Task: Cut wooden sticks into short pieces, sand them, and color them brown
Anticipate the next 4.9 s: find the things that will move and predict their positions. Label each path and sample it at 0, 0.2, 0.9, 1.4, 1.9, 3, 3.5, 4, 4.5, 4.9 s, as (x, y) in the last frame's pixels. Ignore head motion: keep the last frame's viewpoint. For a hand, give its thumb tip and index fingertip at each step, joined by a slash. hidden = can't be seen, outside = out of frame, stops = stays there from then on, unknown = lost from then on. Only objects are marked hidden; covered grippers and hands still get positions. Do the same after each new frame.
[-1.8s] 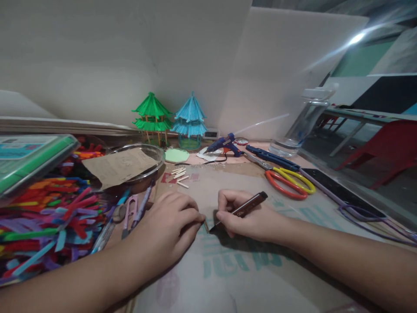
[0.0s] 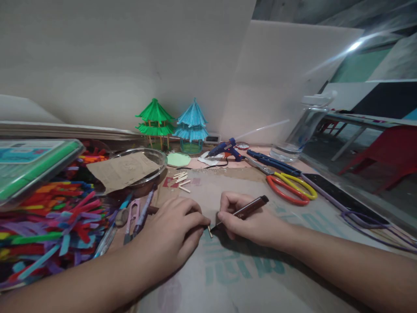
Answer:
brown marker pen: (241, 213) (240, 213) (240, 214) (239, 213) (237, 215) (238, 212) (233, 208) stops
short wooden stick: (210, 232) (210, 232) (208, 231) (205, 226) (204, 228) (203, 225) (202, 225) (204, 224) stops
left hand: (199, 227)/(209, 229) (200, 228)/(209, 228) (199, 230)/(209, 224) (201, 235)/(203, 225) (200, 236)/(201, 226) (208, 241)/(212, 241) (206, 241)/(214, 243) (204, 242)/(216, 240) (205, 243)/(211, 239) (201, 243)/(211, 237)
right hand: (214, 220)/(226, 218) (213, 222)/(225, 220) (211, 221)/(224, 221) (210, 217)/(223, 218) (214, 223)/(223, 220) (215, 217)/(223, 218) (212, 211)/(218, 214) stops

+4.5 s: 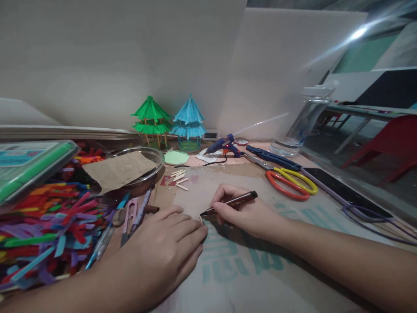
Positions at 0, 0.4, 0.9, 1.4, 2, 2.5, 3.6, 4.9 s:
left hand: (201, 241)/(208, 237) (197, 241)/(208, 235) (197, 241)/(208, 235) (196, 242)/(208, 237) (192, 244)/(209, 235) (192, 244)/(210, 234) (195, 244)/(211, 233) (195, 231)/(208, 222)

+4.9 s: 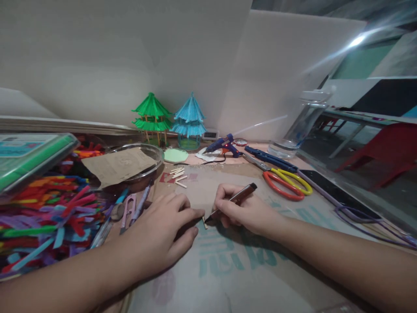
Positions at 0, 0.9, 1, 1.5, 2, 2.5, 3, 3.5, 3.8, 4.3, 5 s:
left hand: (192, 227)/(205, 219) (193, 227)/(204, 220) (193, 226)/(205, 219) (194, 226)/(204, 221) (193, 226)/(205, 220) (195, 232)/(204, 230) (194, 233)/(209, 232) (193, 232)/(209, 230) (193, 233)/(209, 230) (193, 233)/(208, 231) (190, 235)/(205, 233)
right hand: (212, 206)/(219, 210) (213, 203)/(220, 209) (212, 204)/(219, 208) (213, 209)/(220, 212) (211, 203)/(219, 208) (213, 201)/(219, 207) (210, 199)/(215, 204) (210, 199)/(217, 204) (211, 201)/(218, 207) (211, 200)/(218, 205) (210, 196)/(216, 203)

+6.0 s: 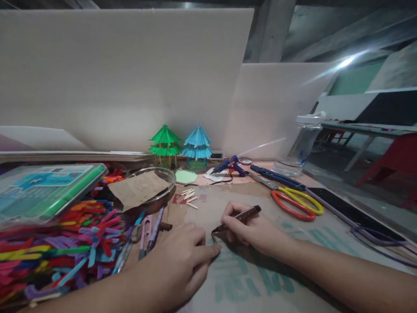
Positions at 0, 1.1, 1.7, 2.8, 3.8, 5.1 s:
brown marker pen: (238, 219) (242, 221) (242, 223) (244, 223) stops
left hand: (205, 259)/(219, 257) (205, 249)/(221, 239) stops
right hand: (219, 219)/(226, 226) (223, 222)/(230, 227) (224, 224)/(232, 230) (226, 226)/(233, 231) (225, 229)/(233, 233) (226, 230)/(233, 233)

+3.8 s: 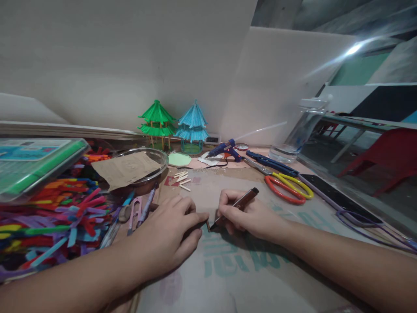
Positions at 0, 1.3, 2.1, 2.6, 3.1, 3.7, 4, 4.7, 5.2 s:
brown marker pen: (235, 209) (236, 208) (235, 206) (234, 205) (234, 207) (234, 207) (243, 183) (247, 181) (247, 181)
short wooden stick: (208, 226) (209, 224) (208, 225) (208, 226) (207, 225) (206, 225) (205, 226) (202, 196) (201, 180)
left hand: (197, 229)/(212, 223) (197, 228)/(213, 223) (197, 229)/(209, 223) (197, 228)/(203, 226) (197, 228)/(203, 227) (197, 228)/(201, 227) (200, 233)/(202, 217) (194, 182)/(196, 178) (189, 194)/(189, 198)
right hand: (217, 211)/(225, 215) (217, 212)/(224, 215) (217, 209)/(223, 213) (215, 208)/(222, 213) (215, 209)/(222, 214) (217, 210)/(224, 214) (230, 178)/(233, 186) stops

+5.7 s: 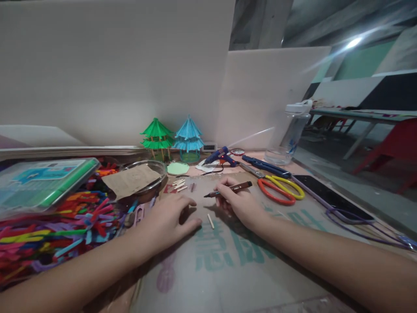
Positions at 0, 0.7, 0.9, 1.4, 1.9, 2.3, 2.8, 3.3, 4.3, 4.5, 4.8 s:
brown marker pen: (229, 190) (222, 196) (228, 196) (225, 201) (225, 204) (226, 204) (225, 208) (225, 209) (224, 209) (224, 207) (223, 204)
left hand: (198, 219)/(194, 212) (207, 230)/(205, 222) (203, 232)/(203, 221) (203, 229)/(204, 233) (201, 230)/(204, 233) (205, 232)/(203, 221) (204, 230)/(201, 223) (199, 221)/(209, 224) stops
right hand: (214, 185)/(218, 192) (207, 194)/(206, 192) (211, 195)/(212, 195) (210, 201)/(216, 207) (209, 207)/(215, 211) (211, 207)/(214, 211) (209, 214)/(215, 215) (209, 216)/(216, 216) (207, 215)/(214, 215) (208, 212)/(214, 214) (209, 207)/(214, 210)

